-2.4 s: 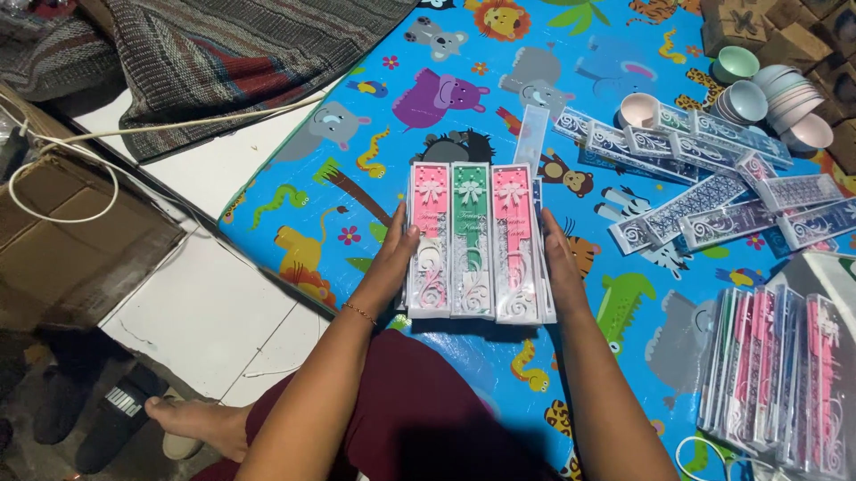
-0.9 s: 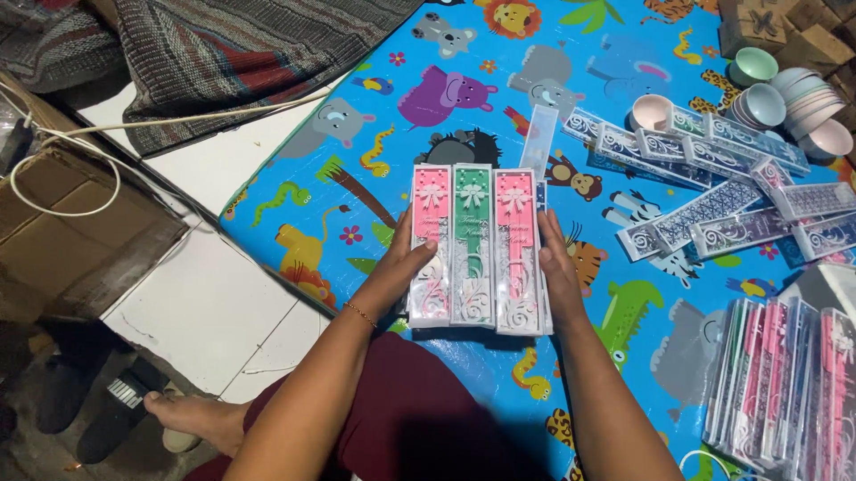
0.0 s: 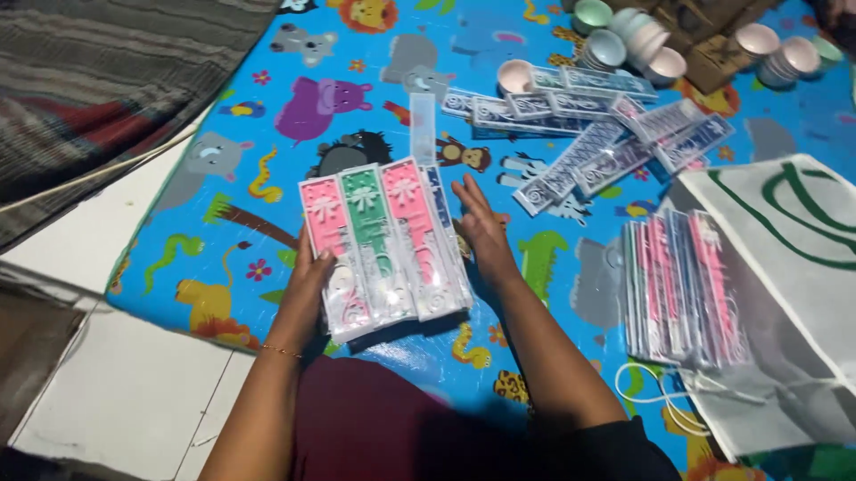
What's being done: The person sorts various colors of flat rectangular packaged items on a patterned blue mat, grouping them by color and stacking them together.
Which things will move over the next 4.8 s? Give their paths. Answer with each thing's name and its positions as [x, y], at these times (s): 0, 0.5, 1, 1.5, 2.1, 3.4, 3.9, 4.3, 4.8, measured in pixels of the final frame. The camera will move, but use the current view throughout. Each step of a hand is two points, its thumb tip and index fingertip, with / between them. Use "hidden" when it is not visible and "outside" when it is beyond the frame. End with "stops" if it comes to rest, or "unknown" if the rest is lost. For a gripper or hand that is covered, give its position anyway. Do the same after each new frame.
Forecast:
pink packet with white bow and cream patch: hidden hidden [692, 291] [681, 277] [403, 263] [326, 256] [326, 254] [334, 257] [334, 257]
left hand: [333, 250]/[308, 217] [329, 248]/[312, 218] [329, 249]/[309, 218] [340, 253]/[306, 216] [336, 249]/[304, 211] [327, 254]/[289, 210] stops
right hand: [463, 216]/[455, 182] [682, 245]/[714, 227] [675, 248]/[697, 248] [671, 256]/[680, 230] [376, 235]/[360, 195] [409, 281]/[404, 227] [381, 320]/[360, 271] [388, 328]/[368, 279] [386, 329]/[362, 274]

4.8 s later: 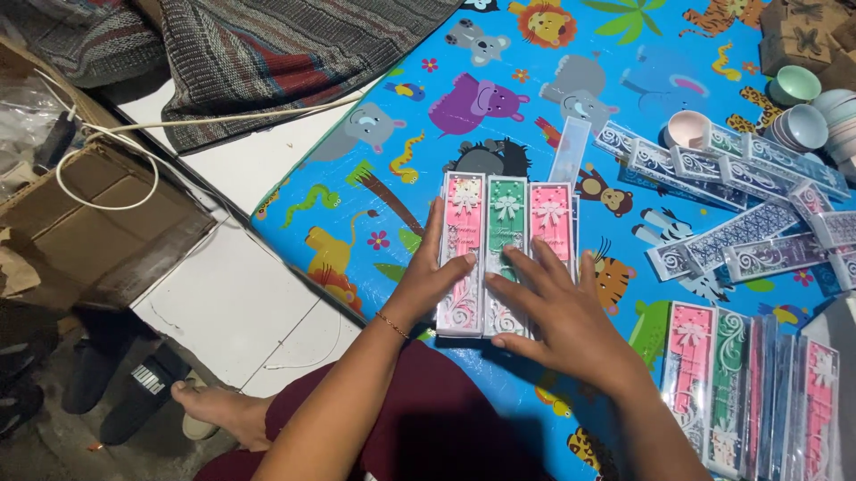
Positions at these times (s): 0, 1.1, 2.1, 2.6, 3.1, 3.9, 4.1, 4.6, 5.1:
left hand: [476, 256]/[439, 193] [455, 234]/[435, 214] [451, 236]/[445, 204] [451, 238]/[436, 205] [454, 240]/[444, 209] [463, 254]/[448, 208] [465, 251]/[446, 207] [462, 248]/[444, 208] [455, 241]/[443, 211]
right hand: [492, 344]/[486, 282] [577, 274]/[577, 243] [557, 280]/[566, 228] [570, 275]/[591, 230] [561, 284]/[578, 237] [568, 302]/[587, 246] [564, 300]/[582, 244] [568, 296]/[584, 244] [576, 294]/[588, 246]

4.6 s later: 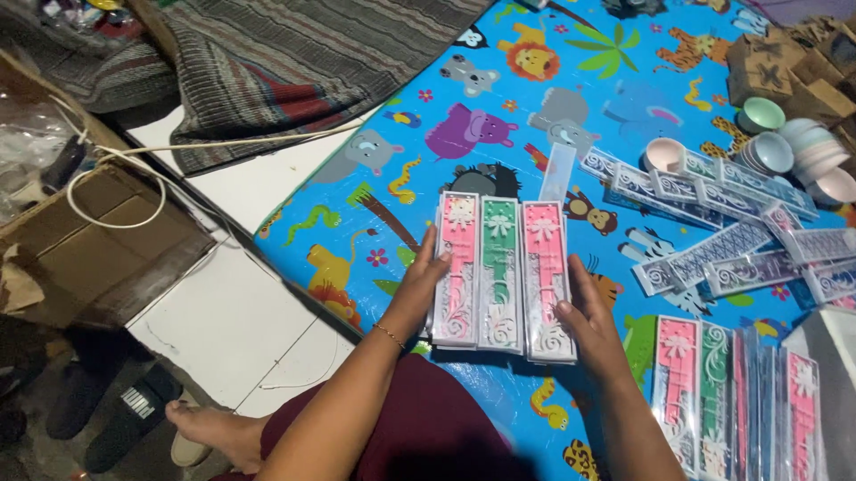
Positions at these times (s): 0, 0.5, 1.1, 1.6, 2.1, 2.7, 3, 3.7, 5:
pink packet with white bow: [677, 393] [677, 393] [677, 393] [677, 393] [679, 387] [635, 371] [644, 360] [580, 271] [545, 273]
right hand: [559, 305]/[572, 257] [566, 304]/[576, 260] [582, 304]/[596, 260] [659, 362]/[688, 325] [659, 375]/[671, 344] [616, 366]/[623, 315] [641, 368]/[654, 307] [579, 276]/[588, 224] [519, 341]/[527, 269]

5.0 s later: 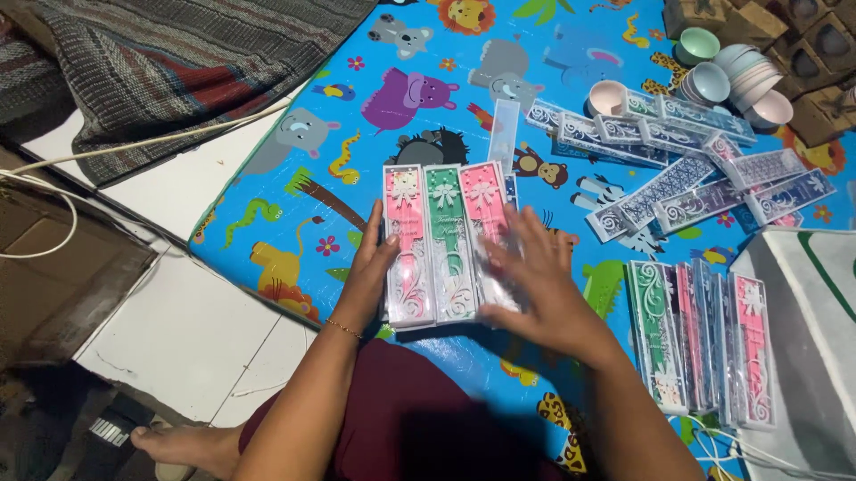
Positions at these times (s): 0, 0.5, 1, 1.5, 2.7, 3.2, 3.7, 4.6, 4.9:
green packet with white swirls: [657, 337] [657, 337] [657, 337] [657, 337] [657, 337] [652, 321] [644, 326] [459, 235] [434, 254]
left hand: [395, 234]/[379, 199] [394, 234]/[380, 199] [396, 235]/[380, 198] [382, 236]/[359, 197] unknown
right hand: [475, 313]/[474, 238] [481, 356]/[471, 266] [483, 324]/[471, 252] [570, 310]/[591, 255] [600, 312]/[612, 276] [602, 313]/[612, 276] [618, 301]/[624, 256] [441, 204]/[447, 162] [443, 205]/[453, 163]

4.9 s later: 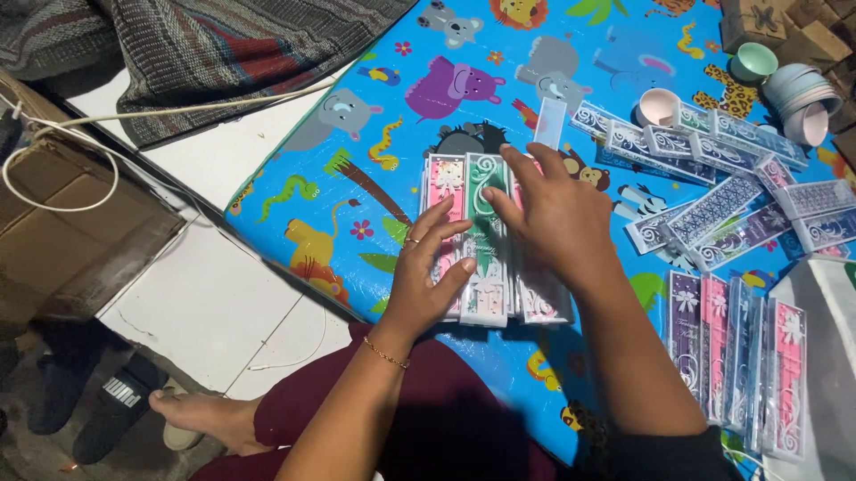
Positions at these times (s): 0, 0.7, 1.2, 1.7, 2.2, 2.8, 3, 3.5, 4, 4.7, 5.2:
pink packet with bow and lattice back: [713, 350] [713, 350] [713, 350] [713, 350] [713, 350] [713, 350] [713, 350] [713, 350] [713, 350] [726, 365] [785, 422]
left hand: [475, 263]/[472, 224] [478, 265]/[475, 225] [478, 258]/[472, 218] [481, 261]/[475, 219] [466, 253]/[455, 208] [486, 268]/[488, 236] [489, 274]/[493, 249] [475, 263]/[473, 224] [469, 259]/[463, 220] [468, 259]/[463, 220] [463, 255]/[455, 215]
right hand: [490, 193]/[503, 151] [532, 266]/[535, 216] [488, 334]/[489, 278] [501, 318]/[505, 281] [504, 327]/[507, 275] [505, 324]/[509, 264] [524, 330]/[532, 266] [678, 352]/[708, 322] [685, 363]/[712, 344] [732, 346]/[745, 351] [799, 405]/[797, 405]

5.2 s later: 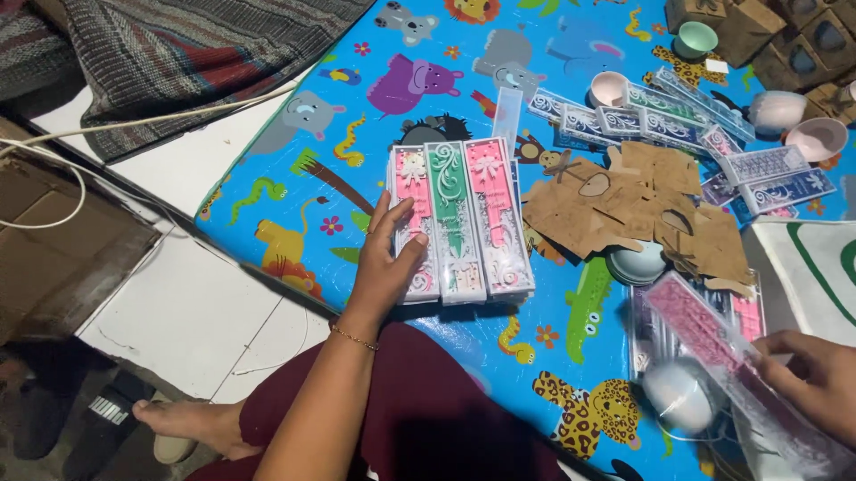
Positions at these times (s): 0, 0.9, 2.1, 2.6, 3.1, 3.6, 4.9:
pink packet with bow and lattice back: [740, 374] [538, 255] [372, 204] [383, 213] [407, 222] [402, 223] [400, 226]
left hand: [422, 238]/[413, 201] [434, 241]/[422, 203] [351, 189]/[391, 184] [360, 198]/[385, 200] [404, 206]/[378, 174] [401, 213]/[366, 178] [400, 230]/[374, 187]
right hand: [752, 357]/[751, 358] [563, 267]/[556, 257] unknown

